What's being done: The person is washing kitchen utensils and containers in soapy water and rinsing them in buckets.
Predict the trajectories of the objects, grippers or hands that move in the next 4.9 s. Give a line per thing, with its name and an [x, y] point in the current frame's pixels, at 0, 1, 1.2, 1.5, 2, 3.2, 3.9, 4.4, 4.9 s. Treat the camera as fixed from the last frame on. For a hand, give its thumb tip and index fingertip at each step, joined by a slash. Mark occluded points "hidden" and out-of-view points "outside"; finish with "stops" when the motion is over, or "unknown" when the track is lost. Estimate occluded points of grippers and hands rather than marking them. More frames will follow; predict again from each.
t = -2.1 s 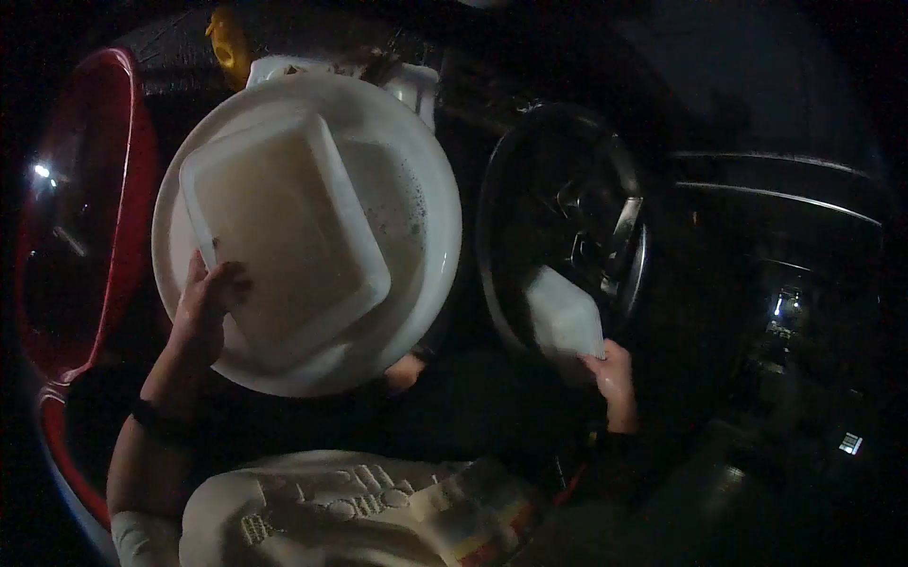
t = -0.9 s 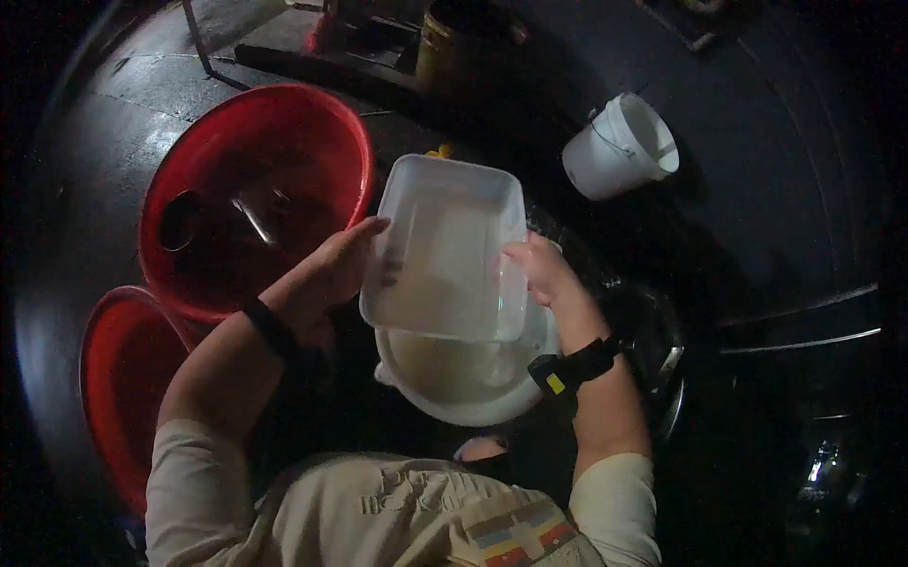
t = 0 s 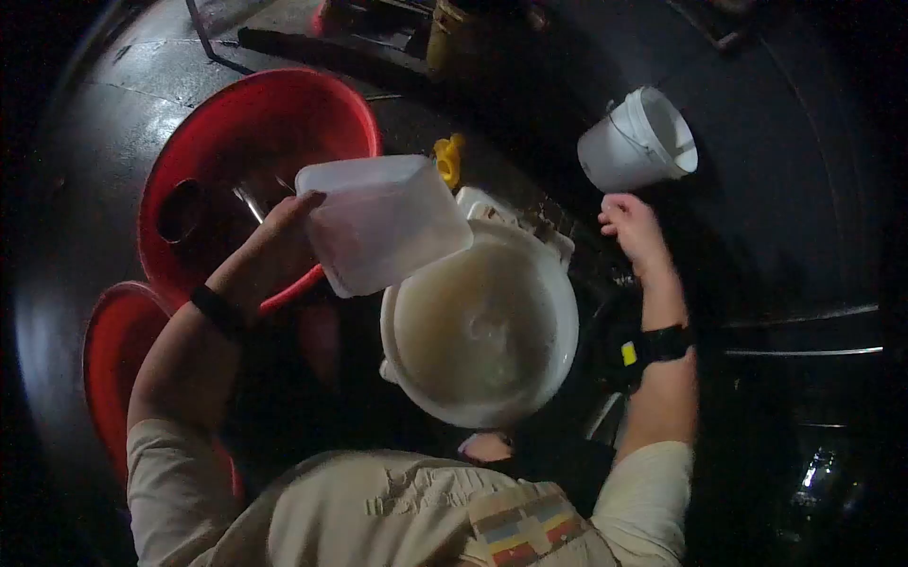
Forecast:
large translucent rectangular plastic container: [386, 224] [412, 192] [411, 194] [413, 190] [414, 193] [420, 198] [420, 200] [413, 199] [353, 187]
left hand: [319, 195]/[338, 199] [387, 200]/[387, 197] [388, 198]/[389, 199] [388, 184]/[391, 189] [380, 184]/[368, 195] [384, 204]/[373, 208] [374, 201]/[361, 207] [371, 202]/[361, 208] [315, 201]/[312, 199]
right hand: [603, 204]/[599, 201] [443, 127]/[445, 136] [441, 128]/[444, 135] [443, 126]/[448, 127] [439, 130]/[449, 117] unknown

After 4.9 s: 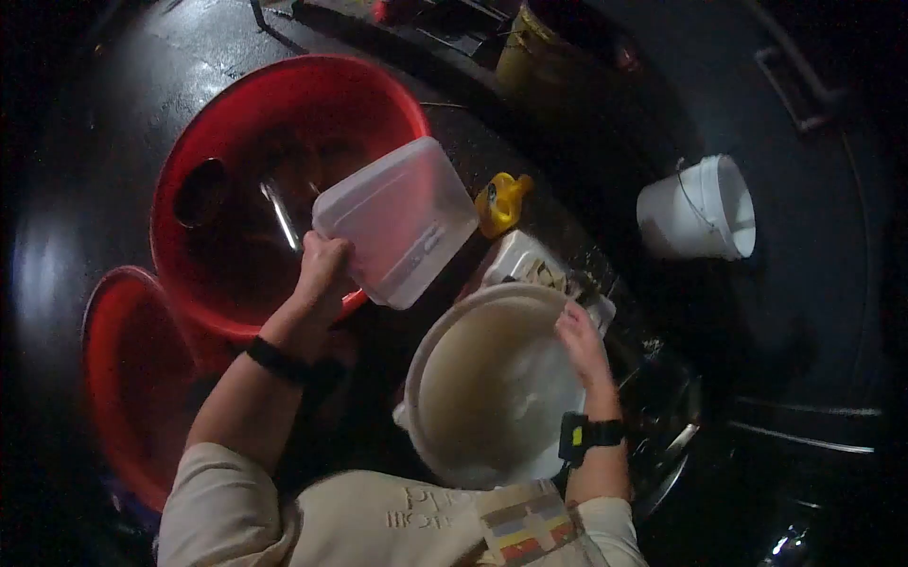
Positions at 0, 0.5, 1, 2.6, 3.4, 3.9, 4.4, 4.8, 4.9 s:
large translucent rectangular plastic container: [397, 223] [474, 353] [500, 393] [524, 400] [524, 400] hidden hidden hidden hidden
white dishcloth: hidden [499, 390] [548, 385] [518, 420] [518, 420] hidden hidden hidden hidden
left hand: [351, 240]/[348, 232] [416, 396]/[417, 378] [473, 399]/[447, 373] [203, 498]/[203, 495] [187, 482]/[188, 480] [118, 458]/[116, 441] [220, 484]/[223, 476] stops
right hand: [558, 321]/[568, 302] [506, 401]/[509, 392] [530, 422]/[541, 398] [583, 488]/[601, 448] [665, 271]/[664, 264] [266, 257]/[283, 214] [298, 235]/[317, 204] [298, 231]/[314, 215] [288, 232]/[298, 229]

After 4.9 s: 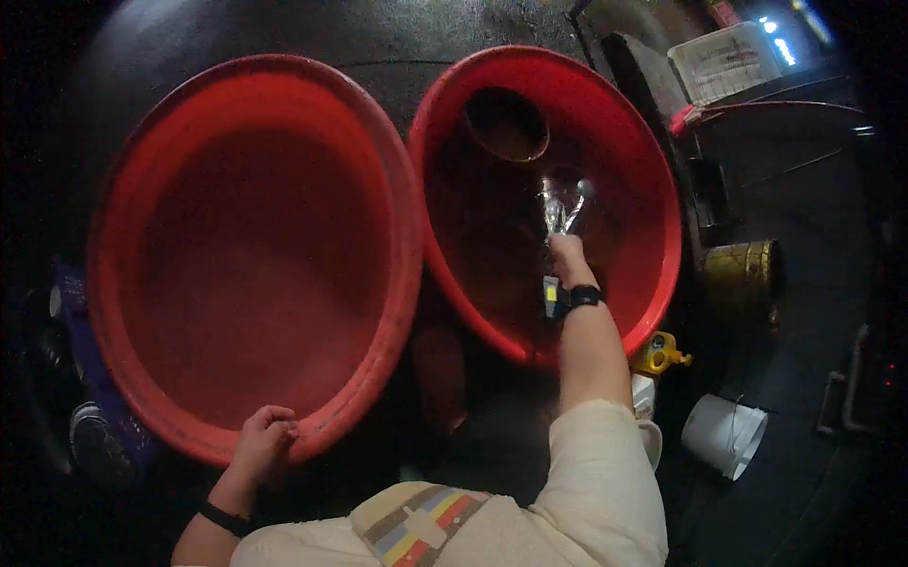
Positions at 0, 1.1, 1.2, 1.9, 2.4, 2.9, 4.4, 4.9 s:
bunch of metal tongs: [563, 215] [268, 264] [271, 271] [285, 293] [222, 393] [228, 390] [197, 421] [200, 423]
left hand: [287, 427]/[291, 415] [287, 412]/[292, 403] [290, 414]/[296, 404] [293, 411]/[296, 400] [231, 381]/[242, 385] [231, 384]/[232, 381] [187, 399]/[199, 403] [196, 403]/[197, 402]
right hand: [546, 236]/[548, 239] [308, 302]/[314, 278] [297, 304]/[308, 279] [328, 335]/[329, 329] [236, 428]/[237, 422] [261, 301]/[261, 284] [169, 361]/[174, 344] [301, 341]/[309, 331]

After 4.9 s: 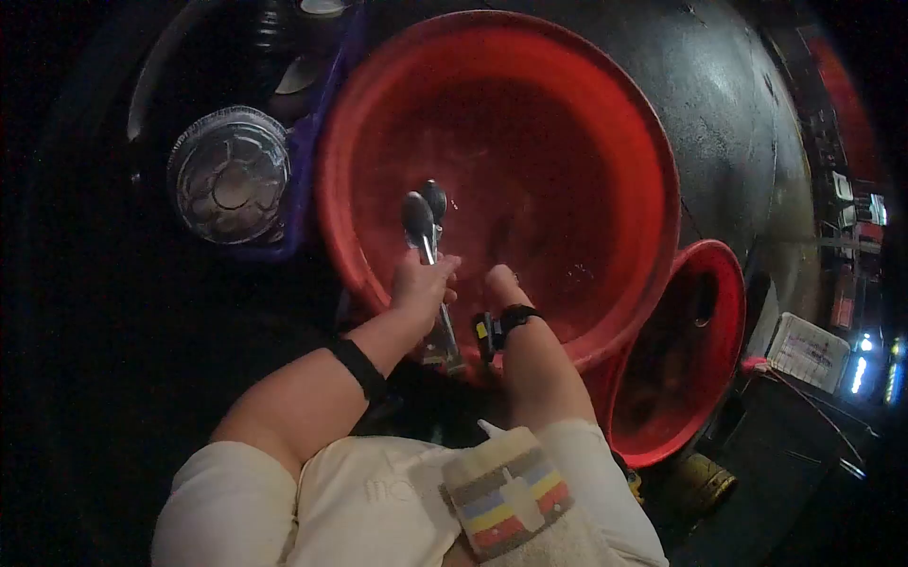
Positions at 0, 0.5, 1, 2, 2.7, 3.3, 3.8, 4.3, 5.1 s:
bunch of metal tongs: [433, 272] [433, 266] [437, 275] [821, 422] hidden [287, 38] [232, 43] [257, 43] [269, 47]
left hand: [454, 261]/[441, 256] [442, 270]/[440, 262] [444, 276]/[442, 262] [498, 410]/[518, 380] [378, 534]/[409, 502] [262, 359]/[275, 339] [243, 357]/[256, 338] [240, 367]/[254, 337] [257, 365]/[275, 337]
right hand: [484, 276]/[492, 275] [468, 270]/[459, 275] [459, 254]/[450, 265] [840, 417]/[840, 397] unknown

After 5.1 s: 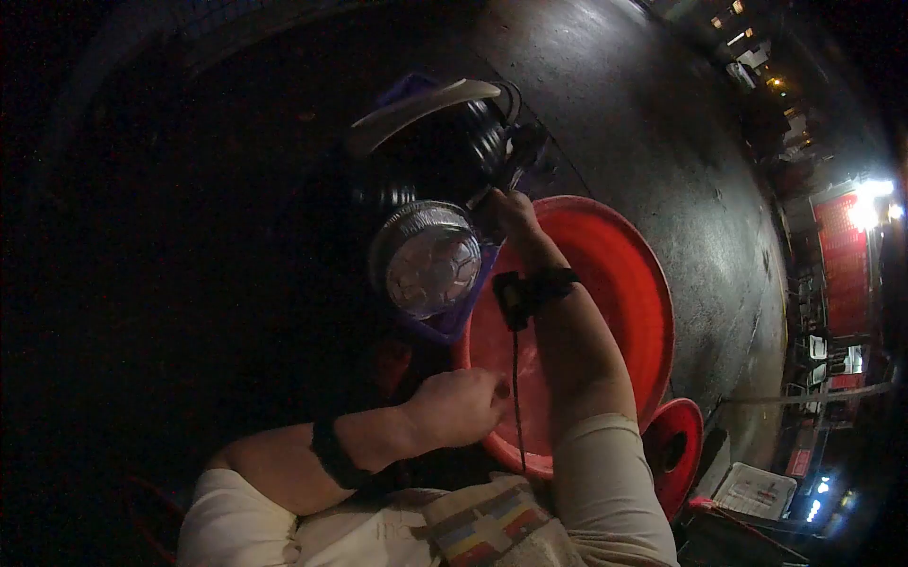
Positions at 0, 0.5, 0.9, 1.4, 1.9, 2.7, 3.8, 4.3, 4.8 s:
bunch of metal tongs: [505, 177] [512, 184] [534, 180] [510, 176] [520, 194] stops
brown bowl: hidden hidden hidden hidden hidden hidden [654, 490] [597, 412] [578, 411]
left hand: [505, 404]/[500, 391] [505, 405]/[497, 395] [505, 412]/[501, 395] [508, 410]/[503, 395] [501, 388]/[497, 374] [569, 451]/[565, 446] [523, 417]/[523, 409] [628, 407]/[619, 392] [607, 414]/[613, 387]
right hand: [486, 201]/[481, 203] [508, 231]/[507, 231] [533, 178]/[537, 175] [494, 197]/[501, 201] [515, 250]/[519, 247] outside [656, 502]/[655, 498] [605, 463]/[610, 451] [577, 453]/[575, 438]

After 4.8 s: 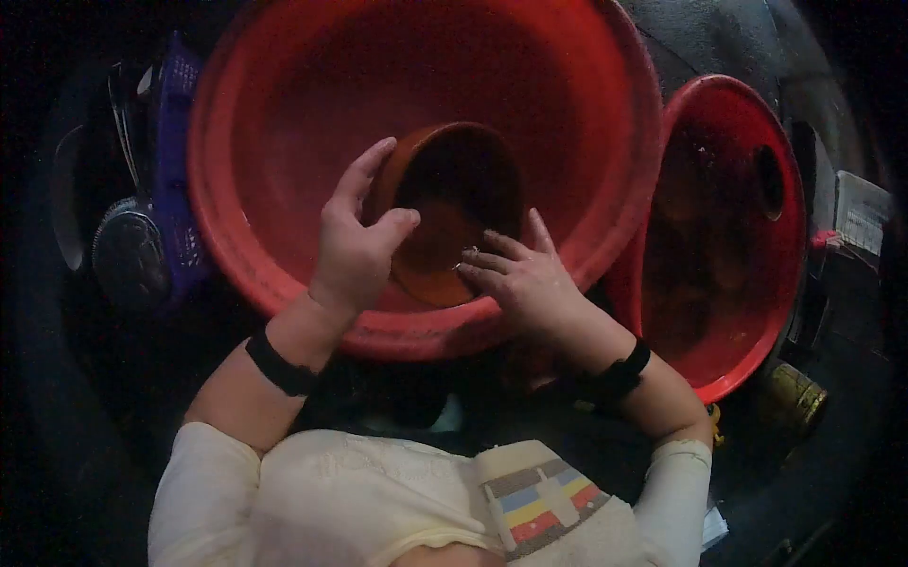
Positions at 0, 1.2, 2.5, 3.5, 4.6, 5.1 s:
brown bowl: [448, 213] [440, 232] [443, 235] [402, 123] stops
brown bowl: hidden hidden hidden hidden [576, 112] [544, 147]
left hand: [407, 215]/[397, 146] [386, 210]/[388, 197] [415, 216]/[397, 179] [345, 312]/[344, 293] [345, 306]/[347, 291] [343, 305]/[345, 293]
right hand: [493, 289]/[468, 264] [471, 295]/[459, 277] [510, 255]/[506, 237] [663, 291]/[671, 273] [608, 127]/[627, 98] [715, 243]/[725, 240]

